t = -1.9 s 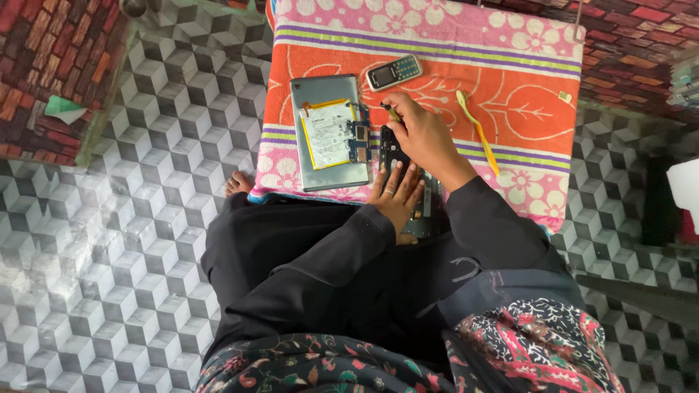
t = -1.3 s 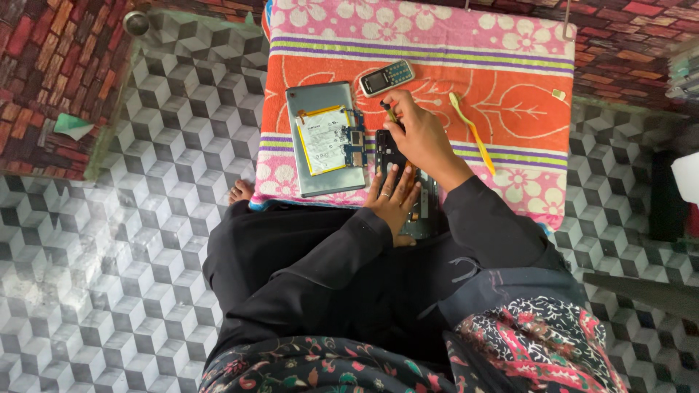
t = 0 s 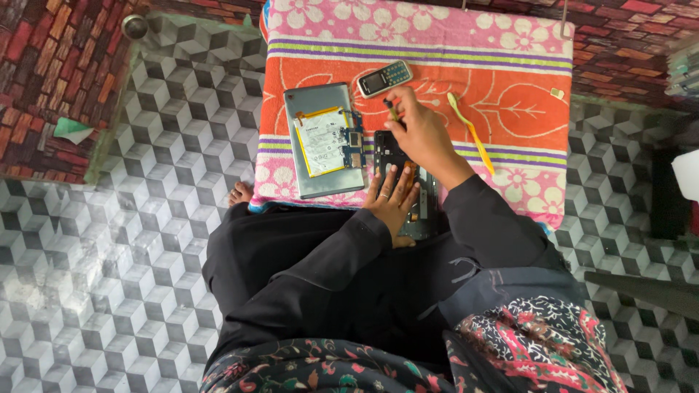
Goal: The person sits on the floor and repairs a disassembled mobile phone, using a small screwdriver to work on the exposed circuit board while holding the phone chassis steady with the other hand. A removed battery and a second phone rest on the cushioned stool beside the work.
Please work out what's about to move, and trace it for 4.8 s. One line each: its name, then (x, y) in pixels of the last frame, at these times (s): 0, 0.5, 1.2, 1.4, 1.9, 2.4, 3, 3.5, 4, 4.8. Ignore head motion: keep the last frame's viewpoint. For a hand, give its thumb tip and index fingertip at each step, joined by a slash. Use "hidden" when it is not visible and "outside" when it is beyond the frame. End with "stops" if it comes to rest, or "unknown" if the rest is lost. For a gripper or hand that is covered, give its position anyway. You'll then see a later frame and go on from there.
small black and yellow screwdriver: (393, 112) (414, 106) (402, 99) (402, 93) (404, 82) (424, 79) (434, 82) (433, 78) (446, 74) (454, 71)
right hand: (386, 122)/(393, 98) (400, 111)/(420, 88) (394, 102)/(415, 83) (392, 97)/(414, 77) (395, 86)/(415, 67) (414, 84)/(434, 62) (428, 86)/(450, 63) (422, 87)/(445, 64) (435, 83)/(461, 59) (444, 75)/(467, 46)

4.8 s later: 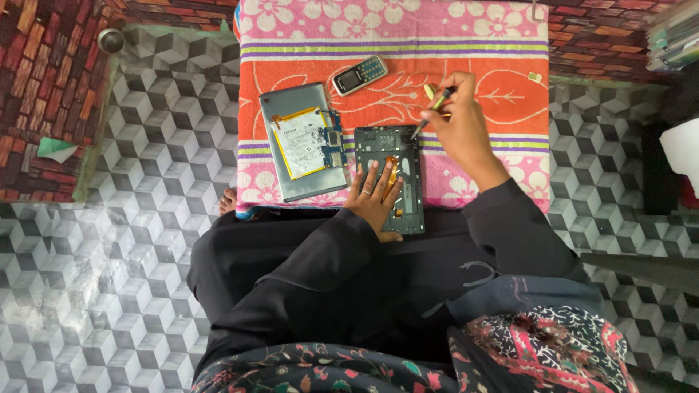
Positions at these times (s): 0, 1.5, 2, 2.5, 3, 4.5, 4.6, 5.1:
small black and yellow screwdriver: (435, 108) (383, 121) (381, 119) (377, 113) (373, 111) (354, 129) (356, 128) (370, 116)
right hand: (425, 111)/(446, 85) (375, 126)/(386, 105) (372, 121)/(383, 91) (369, 115)/(377, 81) (365, 116)/(373, 83) (350, 138)/(346, 111) (352, 135)/(348, 108) (362, 123)/(364, 96)

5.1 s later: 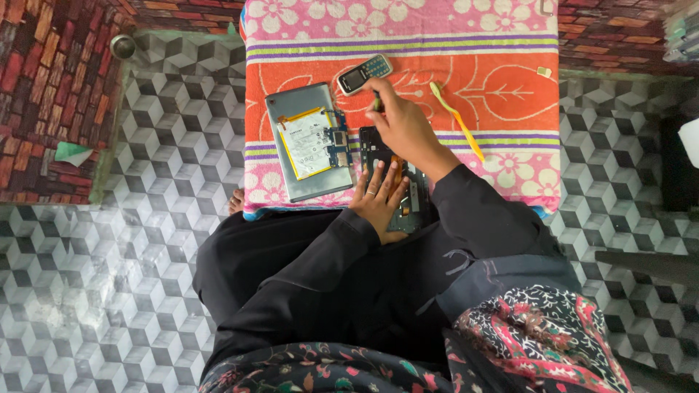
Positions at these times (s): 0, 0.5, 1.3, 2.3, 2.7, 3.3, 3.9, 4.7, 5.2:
small black and yellow screwdriver: (376, 106) (385, 101) (395, 101) (372, 119) (356, 142) (362, 123) (373, 134) (389, 126) (397, 115)
right hand: (367, 113)/(368, 85) (374, 109)/(380, 80) (383, 108)/(390, 79) (366, 128)/(365, 101) (355, 145)/(346, 125) (357, 134)/(355, 103) (367, 149)/(372, 114) (384, 139)/(392, 108) (389, 125)/(401, 94)

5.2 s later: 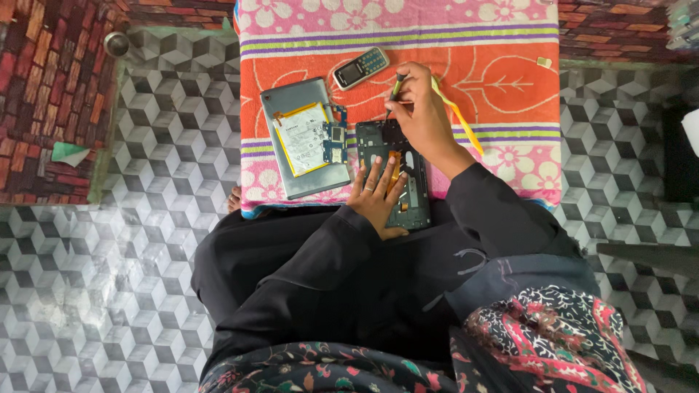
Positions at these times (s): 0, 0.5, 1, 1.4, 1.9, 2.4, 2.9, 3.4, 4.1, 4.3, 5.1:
small black and yellow screwdriver: (394, 94) (395, 94) (403, 91) (401, 92) (400, 94) (398, 97) (413, 100) (406, 97) (430, 141) (429, 143) (406, 149)
blue circuit board: (334, 135) (334, 135) (334, 135) (334, 135) (334, 135) (334, 135) (334, 135) (334, 135) (334, 135) (335, 135) (349, 149)
right hand: (387, 104)/(399, 71) (388, 103)/(399, 69) (396, 100)/(406, 65) (395, 102)/(399, 69) (358, 135)/(340, 122) (387, 104)/(395, 79) (400, 113)/(408, 77) (400, 111)/(410, 72) (421, 132)/(423, 108) (422, 127)/(424, 106) (357, 175)/(353, 156)

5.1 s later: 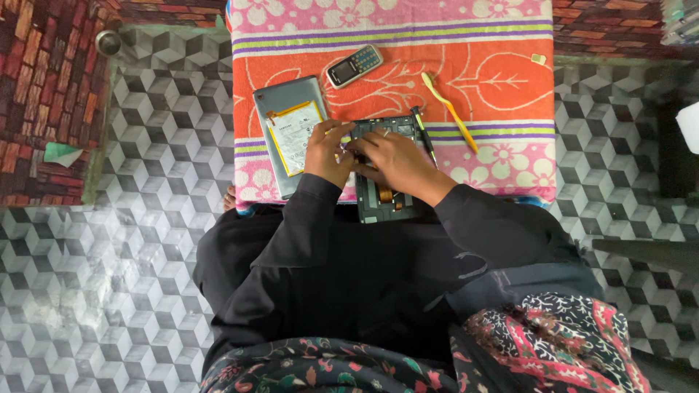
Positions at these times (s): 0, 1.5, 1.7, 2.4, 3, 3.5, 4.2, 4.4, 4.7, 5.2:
small black and yellow screwdriver: (425, 135) (425, 135) (425, 135) (425, 135) (425, 135) (425, 135) (425, 135) (425, 135) (425, 135) (397, 154)
left hand: (345, 153)/(352, 123) (346, 159)/(331, 131) (343, 158)/(330, 132) (341, 149)/(328, 122) (339, 147)/(332, 123) (337, 146)/(333, 127) (339, 155)/(344, 132) stops
right hand: (355, 168)/(351, 148) (386, 137)/(383, 123) (381, 144)/(379, 131) (382, 144)/(366, 133) (374, 142)/(366, 130) (379, 137)/(371, 128) (380, 146)/(363, 134) (384, 135)/(373, 122) (440, 100)/(437, 89) (401, 133)/(404, 127)

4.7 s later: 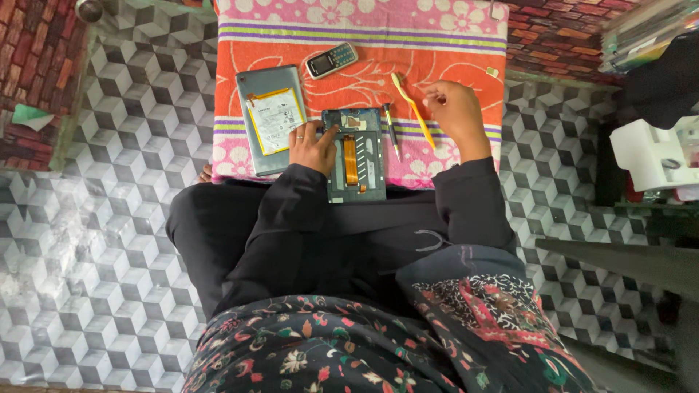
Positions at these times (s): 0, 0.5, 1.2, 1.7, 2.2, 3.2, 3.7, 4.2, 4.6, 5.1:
small black and yellow screwdriver: (392, 131) (394, 131) (402, 114) (397, 104) (396, 102) (409, 120) stops
right hand: (426, 98)/(424, 88) (391, 124)/(394, 120) (403, 117)/(404, 106) (384, 123)/(387, 120) (367, 125)/(370, 124) (355, 127)/(359, 121) (365, 129)/(359, 128) (369, 131)/(358, 132) (367, 139)/(356, 135) (369, 152)/(358, 138)

